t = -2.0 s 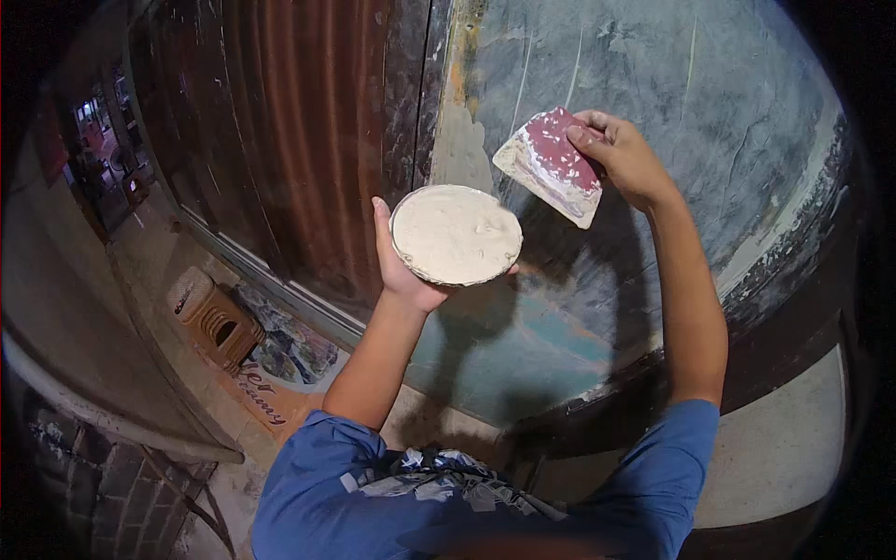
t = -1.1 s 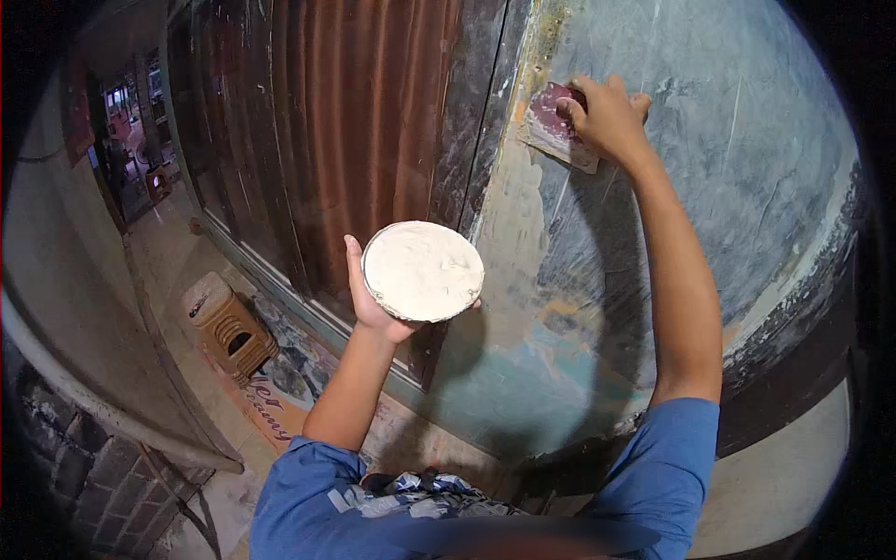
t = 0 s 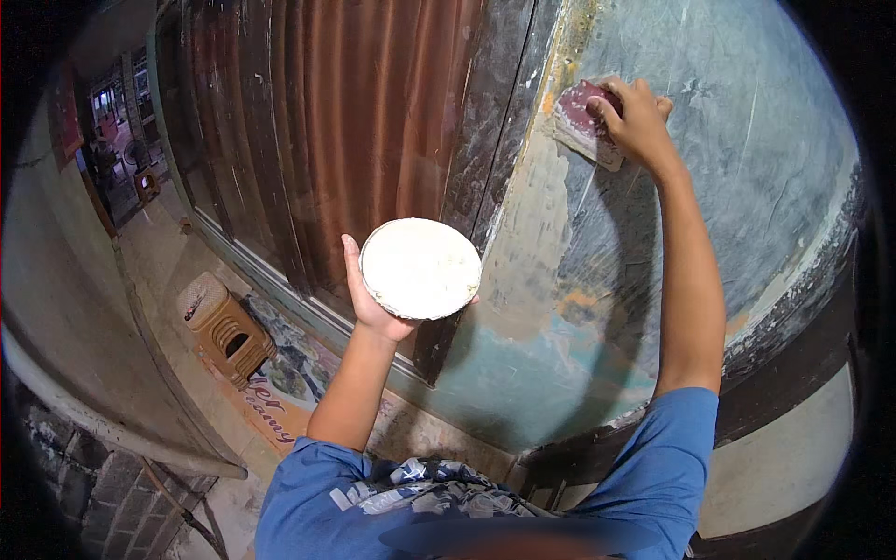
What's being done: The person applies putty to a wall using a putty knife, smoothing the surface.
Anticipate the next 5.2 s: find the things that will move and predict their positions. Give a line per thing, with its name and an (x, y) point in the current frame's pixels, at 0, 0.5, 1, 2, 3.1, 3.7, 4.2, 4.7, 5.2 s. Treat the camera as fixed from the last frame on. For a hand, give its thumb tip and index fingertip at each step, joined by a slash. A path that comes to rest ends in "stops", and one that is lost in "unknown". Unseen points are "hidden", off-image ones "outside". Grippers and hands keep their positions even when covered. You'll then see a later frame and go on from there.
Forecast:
round container of white putty: (420, 267) (415, 269) (411, 271) hidden (395, 278) (391, 285) stops
red plastic putty scraper: (588, 123) (587, 115) (588, 124) (584, 117) (587, 112) (596, 133) (595, 128) (595, 143) (594, 121)
right hand: (595, 100)/(599, 86) (599, 92)/(603, 81) (601, 101)/(603, 88) (599, 95)/(601, 84) (604, 89)/(605, 82) (603, 112)/(605, 99) (609, 103)/(608, 97) (603, 117)/(607, 108) (613, 100)/(614, 92)

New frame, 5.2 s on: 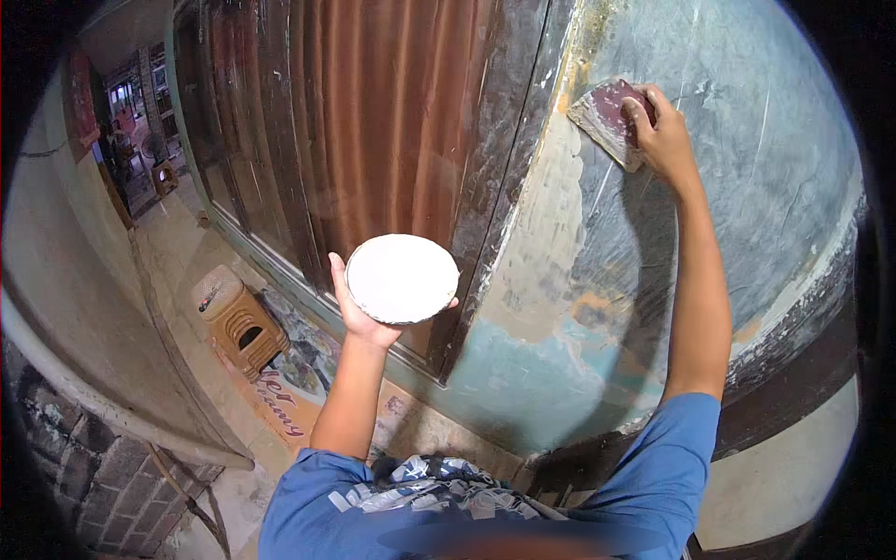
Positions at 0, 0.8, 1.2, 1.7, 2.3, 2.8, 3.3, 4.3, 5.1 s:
round container of white putty: (402, 279) (398, 285) (401, 287) (397, 287) (401, 289) (438, 323) (448, 334) (545, 335) (571, 344)
red plastic putty scraper: (608, 122) (605, 134) (609, 128) (605, 145) (614, 121) (518, 330) (556, 358) (621, 325) (616, 331)
left hand: (329, 255)/(393, 235) (327, 261)/(394, 243) (327, 261)/(396, 242) (325, 261)/(394, 242) (329, 264)/(397, 245) (372, 282)/(444, 274) (387, 297)/(452, 289) (485, 291)/(556, 292) (522, 293)/(592, 301)
right hand: (627, 100)/(628, 93) (624, 104)/(626, 96) (625, 103)/(626, 98) (617, 118)/(619, 107) (634, 96)/(633, 93) (536, 305)/(532, 288) (573, 347)/(570, 340) (644, 295)/(631, 292) (626, 297)/(618, 304)

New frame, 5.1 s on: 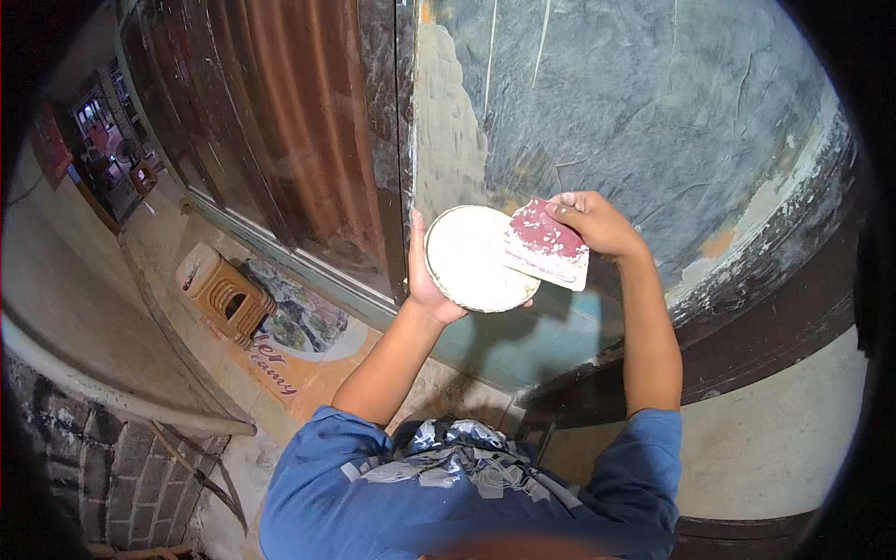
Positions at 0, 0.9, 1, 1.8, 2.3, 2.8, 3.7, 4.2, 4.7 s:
round container of white putty: (480, 259) (484, 261) (486, 262) (407, 263) (364, 265) (353, 246) (367, 231) stops
red plastic putty scraper: (546, 245) (566, 237) (567, 238) (593, 165) (532, 148) (513, 116) (512, 128) (510, 132) (516, 115)
left hand: (413, 209)/(502, 211) (410, 214)/(500, 213) (412, 215)/(501, 214) (327, 241)/(403, 215) (289, 255)/(348, 222) (280, 236)/(343, 202) (296, 217)/(361, 188) stops
right hand: (552, 205)/(546, 215) (576, 209)/(559, 212) (576, 220)/(559, 224) (624, 144)/(612, 142) (552, 132)/(556, 124) (522, 99)/(529, 94) (526, 106)/(535, 100) (522, 111)/(530, 104) (528, 103)/(534, 96)

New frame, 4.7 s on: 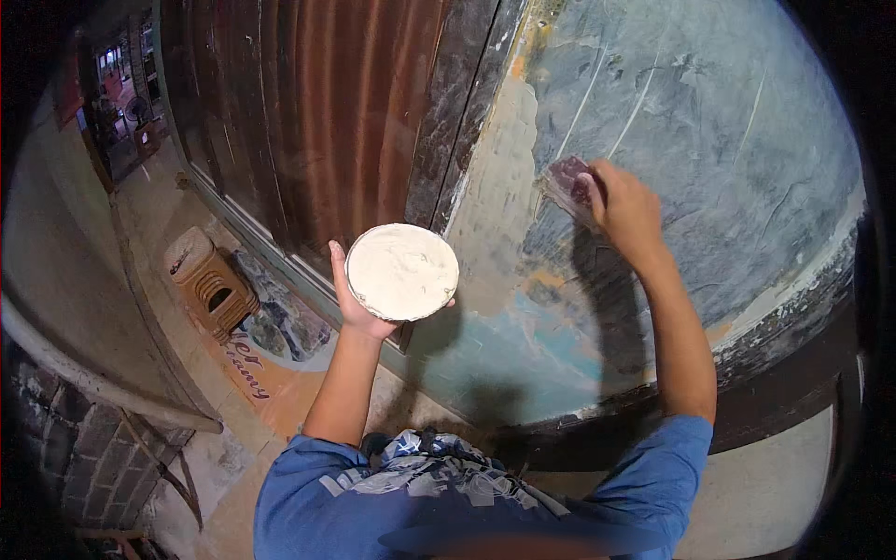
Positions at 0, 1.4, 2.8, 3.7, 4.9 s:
round container of white putty: (402, 272) (392, 279) (381, 279) (387, 277) (414, 284)
red plastic putty scraper: (571, 189) (561, 214) (557, 217) (568, 208) (549, 217)
left hand: (329, 244)/(402, 227) (321, 251)/(392, 232) (306, 256)/(374, 234) (312, 252)/(382, 232) (339, 248)/(417, 236)
right hand: (586, 181)/(591, 174) (582, 201)/(588, 192) (572, 200)/(579, 194) (576, 186)/(585, 180) (575, 184)/(572, 187)

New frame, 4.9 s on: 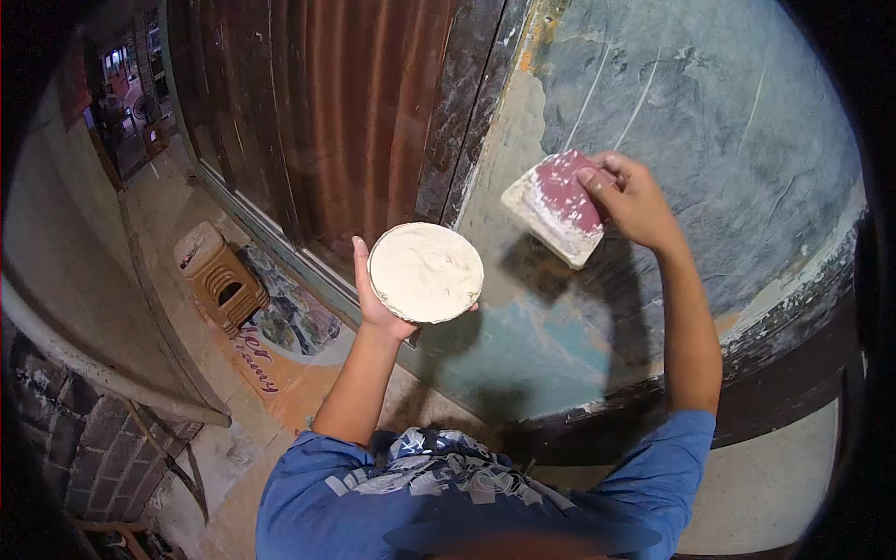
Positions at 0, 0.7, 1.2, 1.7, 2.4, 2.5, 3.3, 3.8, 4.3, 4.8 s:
round container of white putty: (426, 273) (460, 272) (465, 266) (457, 264) (447, 260) (445, 260) stops
red plastic putty scraper: (557, 207) (559, 249) (589, 149) (579, 144) (578, 152) (586, 138) (596, 140) (582, 167) (603, 143) (587, 171)
left hand: (353, 237)/(429, 226) (391, 226)/(474, 223) (393, 224)/(473, 218) unknown
right hand: (582, 174)/(579, 178) (571, 214)/(565, 224) (610, 131)/(614, 130) (596, 121)/(605, 116) (594, 128)/(602, 121) (601, 120)/(611, 114) (613, 125)/(619, 118) (598, 149)/(608, 142) (618, 131)/(626, 124) (603, 148)/(614, 143)

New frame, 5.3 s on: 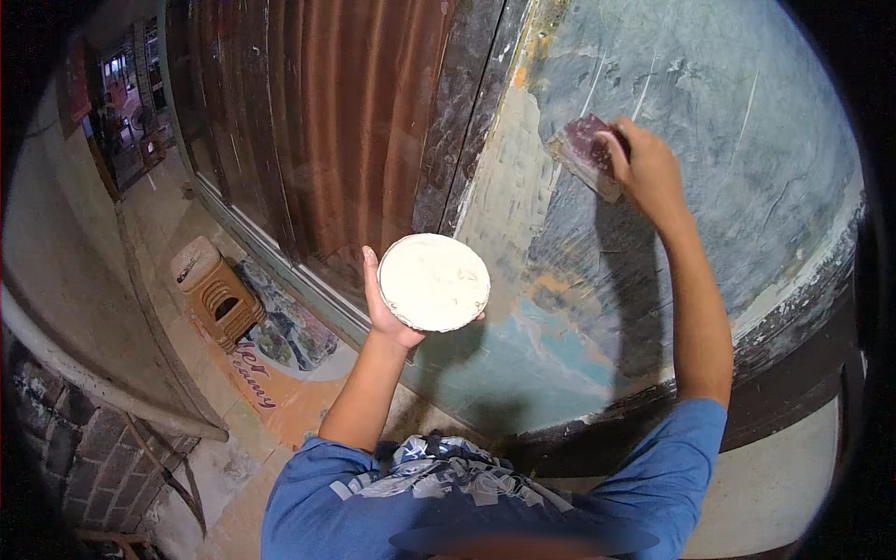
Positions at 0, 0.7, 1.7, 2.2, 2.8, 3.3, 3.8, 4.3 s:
round container of white putty: (433, 281) (432, 288) (453, 304) (461, 310) (423, 305) (399, 270) (394, 265) (397, 259)
red plastic putty scraper: (588, 154) (545, 249) (540, 297) (602, 260) (600, 161) (576, 130) (575, 135) (581, 121)
left hand: (361, 250)/(430, 237) (359, 254)/(434, 243) (381, 263)/(465, 257) (389, 273)/(468, 263) (347, 274)/(424, 256) (325, 240)/(397, 223) (326, 233)/(396, 218) (328, 227)/(398, 214)
right hand: (599, 140)/(609, 136) (568, 215)/(564, 221) (553, 267)/(551, 262) (597, 253)/(587, 245) (632, 143)/(629, 131) (595, 110)/(597, 97) (598, 114)/(601, 103) (603, 106)/(607, 94)

